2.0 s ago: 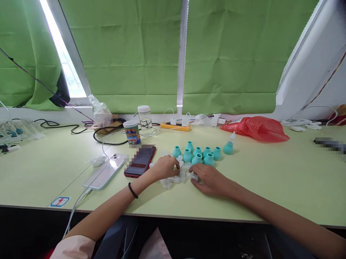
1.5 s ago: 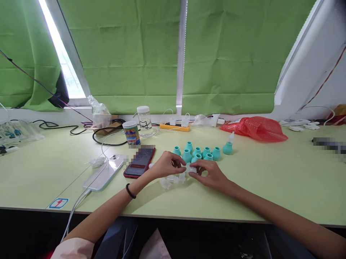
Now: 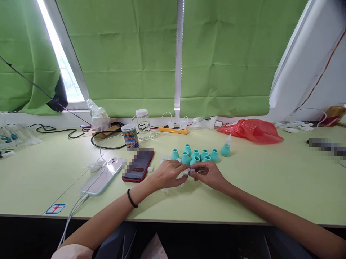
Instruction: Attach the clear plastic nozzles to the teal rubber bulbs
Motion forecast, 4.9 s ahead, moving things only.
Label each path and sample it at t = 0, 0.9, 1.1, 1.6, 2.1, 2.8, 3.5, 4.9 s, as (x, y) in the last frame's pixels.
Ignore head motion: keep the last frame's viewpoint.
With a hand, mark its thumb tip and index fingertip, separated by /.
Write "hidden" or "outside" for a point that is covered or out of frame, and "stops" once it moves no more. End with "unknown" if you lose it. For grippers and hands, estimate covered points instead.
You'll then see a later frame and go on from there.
teal rubber bulb: (207, 160) (207, 160) (207, 160) (207, 160) (207, 165) (207, 166) (203, 171) (202, 174)
clear plastic nozzle base: (191, 172) (190, 171) (189, 173) (186, 164) (187, 166) (188, 166) (189, 169) (190, 175)
left hand: (186, 175)/(190, 168) (189, 173)/(188, 172) (190, 176)/(190, 177) (187, 168)/(189, 163) (186, 168)/(191, 167) (186, 170)/(191, 165) (188, 175)/(192, 168) (193, 184)/(196, 172)
right hand: (189, 175)/(188, 171) (191, 176)/(189, 170) (190, 178)/(188, 172) (206, 155)/(207, 149) (206, 165)/(211, 164) (202, 171)/(201, 163) (198, 172)/(197, 168) (197, 186)/(195, 175)

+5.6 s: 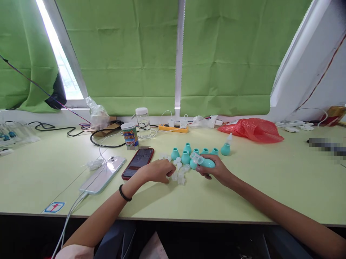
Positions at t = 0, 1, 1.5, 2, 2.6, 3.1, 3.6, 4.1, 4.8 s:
teal rubber bulb: (208, 163) (206, 165) (201, 170) (204, 172) (202, 172) (201, 174) (204, 172) (224, 158) (231, 156)
clear plastic nozzle base: (198, 160) (197, 162) (191, 166) (193, 167) (191, 168) (191, 171) (193, 169) (217, 151) (234, 148)
translucent nozzle tip: hidden (177, 159) (183, 157) (183, 163) (183, 167) (183, 170) (184, 167) (214, 148) (239, 143)
left hand: (167, 180)/(169, 179) (179, 161)/(180, 157) (185, 163)/(187, 154) (186, 170)/(180, 164) (184, 170)/(187, 164) (184, 175)/(187, 170) (187, 170)/(188, 167) (171, 144)/(173, 143) (167, 159)/(167, 155)
right hand: (197, 169)/(200, 168) (194, 171)/(199, 170) (192, 174)/(193, 173) (192, 173)/(193, 169) (194, 174)/(191, 166) (194, 177)/(191, 168) (194, 176)/(191, 168) (217, 157)/(218, 150) (232, 150)/(234, 145)

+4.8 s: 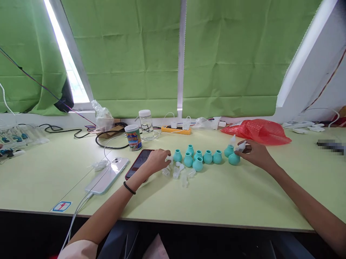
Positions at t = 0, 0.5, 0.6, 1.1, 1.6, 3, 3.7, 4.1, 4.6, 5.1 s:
clear plastic nozzle base: (191, 173) (191, 173) (191, 173) (191, 173) (195, 179) (193, 173) (192, 173) (191, 170) (187, 172) (186, 168)
left hand: (170, 161)/(170, 157) (173, 162)/(171, 158) (172, 162)/(171, 159) (173, 162)/(174, 159) (186, 171)/(186, 171) (191, 174)/(195, 172) (188, 175)/(196, 172) (188, 167)/(192, 162) (191, 174)/(190, 178) (191, 174)/(193, 165)
right hand: (235, 152)/(238, 146) (218, 155)/(214, 149) (198, 170)/(193, 166) (192, 178)/(193, 176) (194, 183)/(194, 179) (194, 168)/(193, 173) (194, 167)/(192, 172) (194, 167)/(194, 171) (196, 170)/(198, 165) (198, 166)/(200, 161)

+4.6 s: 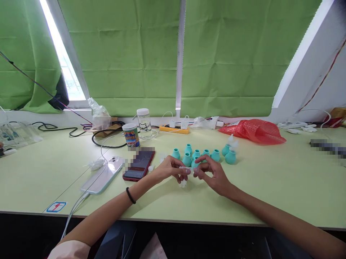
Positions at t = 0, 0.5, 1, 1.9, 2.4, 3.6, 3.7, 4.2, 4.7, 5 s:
teal rubber bulb: (196, 163) (196, 165) (200, 167) (196, 181) (195, 182) (204, 172) stops
clear plastic nozzle base: (186, 170) (185, 167) (186, 162) (185, 176) (185, 181) (195, 164) (195, 164) (193, 167) stops
left hand: (190, 173)/(189, 176) (190, 172)/(192, 164) (191, 170)/(191, 164) (183, 170)/(182, 174) (186, 173)/(182, 183) (181, 167)/(181, 163) (181, 170)/(179, 166) (180, 167)/(176, 167) (183, 170)/(180, 168) (183, 168)/(183, 164)
right hand: (195, 169)/(197, 164) (197, 165)/(199, 160) (196, 170)/(198, 163) (193, 181)/(189, 176) (190, 188)/(190, 183) (195, 170)/(195, 168) (195, 171)/(195, 168) (192, 174)/(194, 171) stops

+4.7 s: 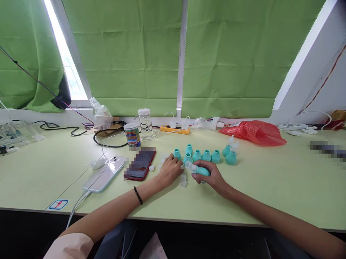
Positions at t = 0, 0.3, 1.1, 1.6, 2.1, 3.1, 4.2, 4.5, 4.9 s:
teal rubber bulb: (203, 173) (204, 171) (202, 173) (200, 174) (199, 175) (202, 177) (207, 177) (225, 165) (228, 163)
clear plastic nozzle base: (193, 168) (193, 167) (190, 168) (189, 170) (188, 172) (189, 168) (204, 163) (226, 155) (230, 152)
translucent nozzle tip: (181, 167) (180, 165) (182, 165) (181, 167) (181, 169) (184, 165) (203, 156) (225, 149) (232, 146)
left hand: (184, 170)/(180, 168) (184, 168)/(184, 164) (183, 171)/(184, 163) (183, 172)/(183, 166) (182, 174)/(184, 168) (184, 160)/(186, 166) (178, 150)/(182, 148) (177, 160)/(178, 159) (172, 159)/(172, 158)
right hand: (192, 176)/(193, 172) (194, 175)/(194, 170) (192, 175)/(190, 168) (190, 176)/(190, 173) (188, 178)/(190, 180) (192, 165)/(190, 175) (203, 170)/(204, 171) (223, 159)/(227, 162) (227, 157)/(230, 158)

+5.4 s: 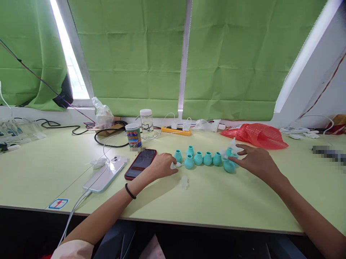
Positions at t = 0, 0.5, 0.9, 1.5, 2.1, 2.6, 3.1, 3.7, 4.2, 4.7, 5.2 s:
teal rubber bulb: (229, 165) (214, 180) (214, 181) (230, 165) stops
clear plastic nozzle base: (234, 153) (208, 169) (209, 169) (233, 153) stops
translucent nozzle tip: (236, 149) (205, 163) (206, 163) (233, 147) (234, 150) stops
clear plastic nozzle base: (185, 183) (185, 183) (185, 183) (184, 179) (184, 177) (186, 171) (190, 173) (190, 178) stops
left hand: (177, 170)/(176, 166) (181, 169)/(179, 170) (191, 180)/(186, 175) (188, 180)/(187, 178) (188, 180)/(188, 178) (189, 167)/(187, 168) (178, 157)/(178, 157) (177, 169)/(177, 167) (176, 165)/(175, 167) stops
right hand: (230, 157)/(235, 146) (209, 172)/(212, 168) (209, 172)/(207, 163) (231, 160)/(235, 150) (230, 161)/(236, 149) (191, 181)/(189, 164) (190, 177)/(187, 172) (189, 182)/(187, 177) stops

